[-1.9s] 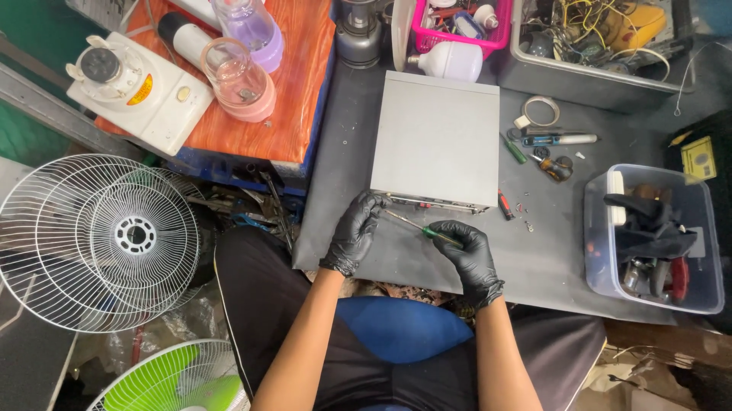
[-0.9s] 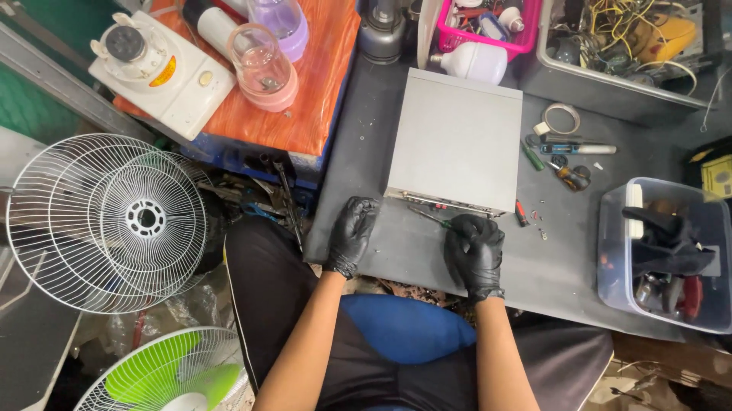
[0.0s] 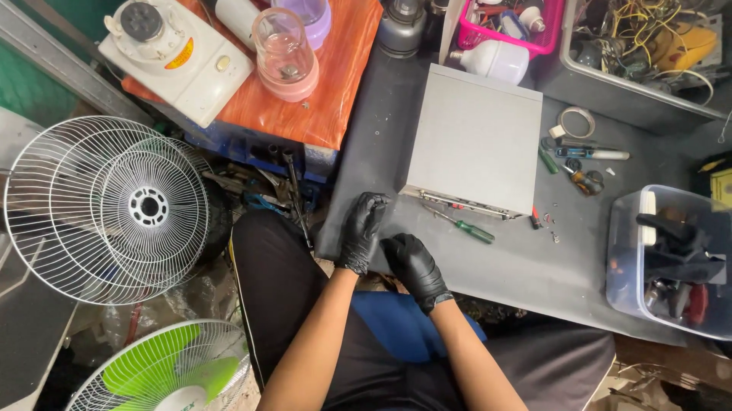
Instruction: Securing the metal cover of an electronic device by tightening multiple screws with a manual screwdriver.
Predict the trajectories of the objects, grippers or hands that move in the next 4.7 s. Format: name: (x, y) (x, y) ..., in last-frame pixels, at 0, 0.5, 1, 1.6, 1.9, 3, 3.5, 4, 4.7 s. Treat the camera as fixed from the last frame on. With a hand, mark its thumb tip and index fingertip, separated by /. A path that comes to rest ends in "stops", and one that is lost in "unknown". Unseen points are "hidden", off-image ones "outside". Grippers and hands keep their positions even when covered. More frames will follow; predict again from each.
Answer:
left hand: (382, 200)/(387, 201) (411, 223)/(409, 220) (418, 217)/(419, 216) (412, 208)/(412, 210) (420, 182)/(417, 155) (425, 190)/(426, 165) stops
right hand: (387, 250)/(386, 243) (416, 222)/(426, 224) (418, 225)/(425, 224) (427, 208)/(431, 208) (431, 193)/(435, 194) stops

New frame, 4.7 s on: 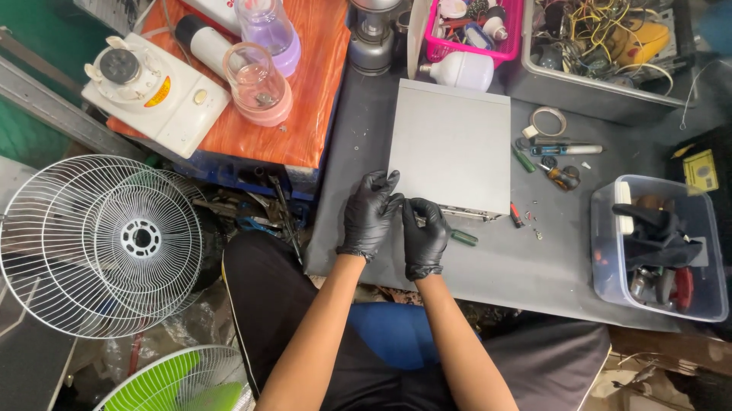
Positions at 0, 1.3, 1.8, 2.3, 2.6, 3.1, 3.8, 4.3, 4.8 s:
green-handled screwdriver: (454, 234) (454, 234) (454, 234) (454, 234) (454, 234) (438, 228) (438, 237) (423, 240) (421, 239)
right hand: (409, 202)/(410, 206) (406, 203)/(408, 205) (412, 202)/(412, 204) (409, 202)/(411, 203) (411, 203)/(412, 205) (434, 225)/(432, 216) (441, 243)/(435, 232) (426, 244)/(422, 230) (424, 243)/(417, 233)

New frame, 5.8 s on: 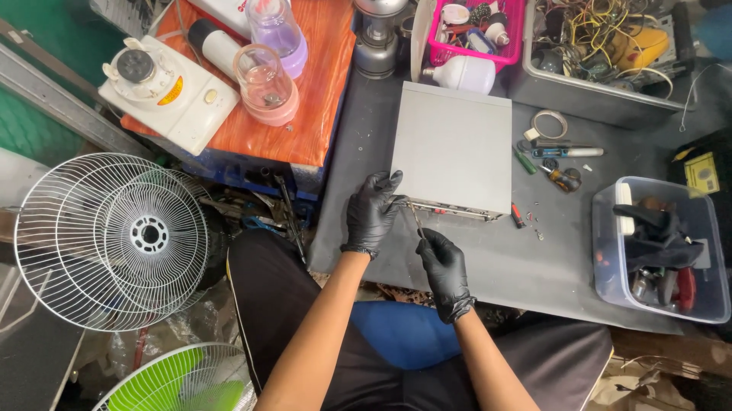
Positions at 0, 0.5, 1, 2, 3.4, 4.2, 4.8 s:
green-handled screwdriver: (421, 235) (419, 236) (413, 244) (407, 241) (406, 237) (408, 239) (402, 237)
left hand: (405, 200)/(404, 172) (405, 199)/(405, 173) (417, 215)/(416, 222) (411, 172)/(388, 153) stops
right hand: (421, 243)/(420, 231) (422, 239)/(415, 230) (417, 240)/(413, 224) (406, 243)/(394, 241) (400, 239)/(395, 236) (399, 236)/(405, 232) (401, 234)/(395, 231)

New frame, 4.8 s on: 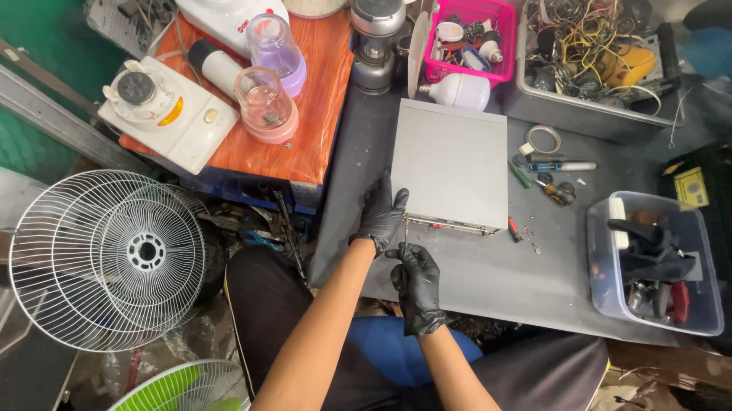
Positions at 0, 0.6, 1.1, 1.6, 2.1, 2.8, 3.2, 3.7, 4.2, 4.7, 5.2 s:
left hand: (407, 188)/(386, 170) (422, 180)/(390, 183) (420, 181)/(392, 186) (416, 180)/(388, 187) stops
right hand: (404, 248)/(397, 245) (405, 244)/(402, 242) (407, 248)/(402, 241) (412, 246)/(403, 237) (404, 249)/(409, 241) (406, 248)/(407, 241) (409, 245)/(407, 238) (403, 245)/(403, 237) (406, 241)/(403, 233) (407, 243)/(406, 234) (405, 239)/(396, 230)

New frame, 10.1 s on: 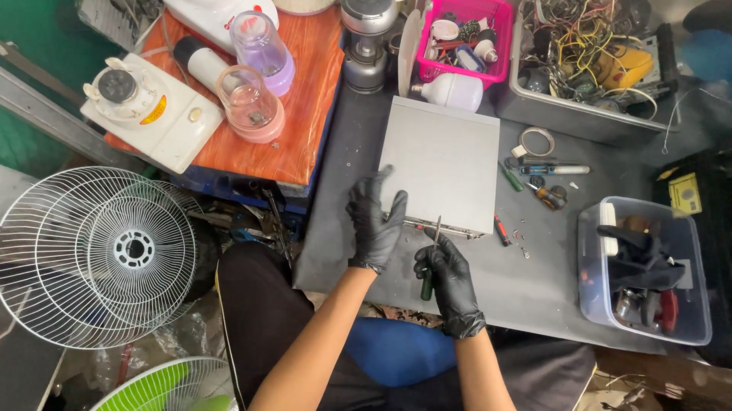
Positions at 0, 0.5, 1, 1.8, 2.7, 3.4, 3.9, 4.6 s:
green-handled screwdriver: (432, 258) (468, 270) (476, 264) (473, 262) (463, 260) (466, 262) (461, 259) (482, 267)
left hand: (405, 194)/(391, 166) (467, 231)/(472, 221) (465, 235)/(471, 191) (450, 238)/(471, 194) (450, 239)/(473, 196) (457, 233)/(476, 199) (459, 232)/(476, 200) (462, 241)/(476, 199)
right hand: (430, 252)/(427, 230) (462, 266)/(459, 251) (475, 277)/(476, 259) (473, 273)/(473, 255) (457, 269)/(461, 259) (459, 266)/(467, 256) (455, 267)/(461, 257) (480, 269)/(474, 260)

